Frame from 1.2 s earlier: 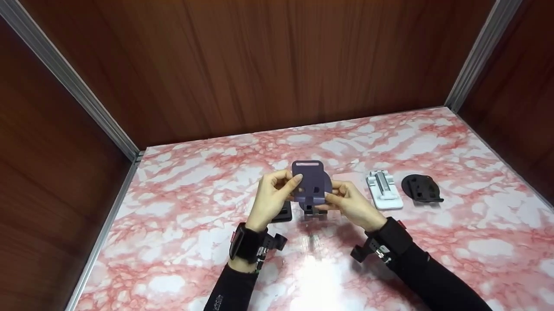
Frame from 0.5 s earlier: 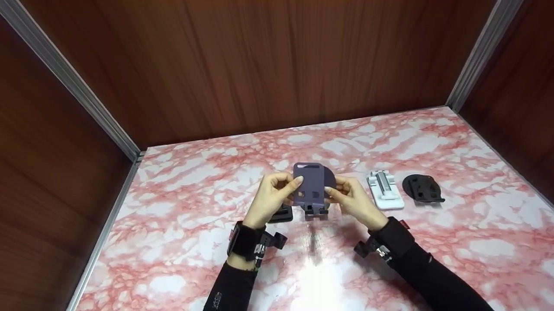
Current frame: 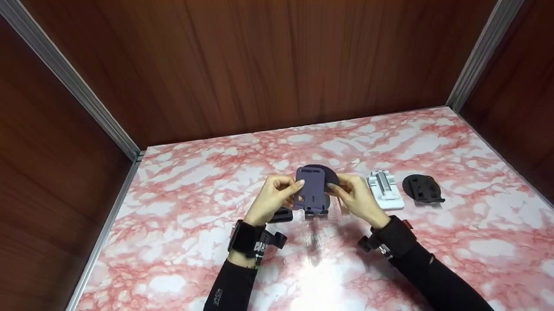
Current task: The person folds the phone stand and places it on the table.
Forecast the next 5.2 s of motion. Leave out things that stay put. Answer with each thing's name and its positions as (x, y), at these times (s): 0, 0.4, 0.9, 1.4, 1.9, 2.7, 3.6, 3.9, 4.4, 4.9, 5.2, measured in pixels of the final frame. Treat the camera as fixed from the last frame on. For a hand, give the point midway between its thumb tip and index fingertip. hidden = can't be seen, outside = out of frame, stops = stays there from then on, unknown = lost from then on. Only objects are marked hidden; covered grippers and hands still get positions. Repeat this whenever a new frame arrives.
left hand: (305, 187) (308, 190) (306, 189) (308, 188) (312, 188) (312, 186) (315, 177) (315, 179) stops

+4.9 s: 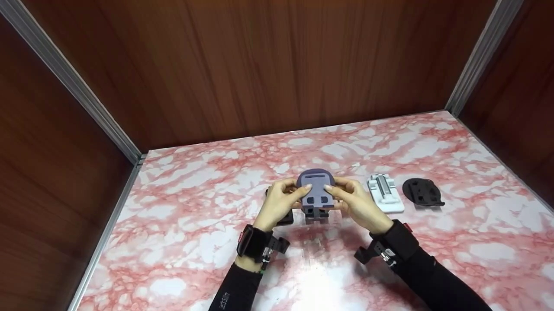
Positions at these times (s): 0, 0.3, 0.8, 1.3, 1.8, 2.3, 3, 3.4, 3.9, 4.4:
purple folding phone stand: (316, 188) (316, 189) (317, 190) (317, 191) (316, 191) (314, 190) (279, 188) (253, 193) (240, 203) (241, 210)
left hand: (315, 184) (315, 185) (316, 188) (316, 188) (316, 189) (313, 187) (279, 185) (252, 190) (239, 201) (237, 207)

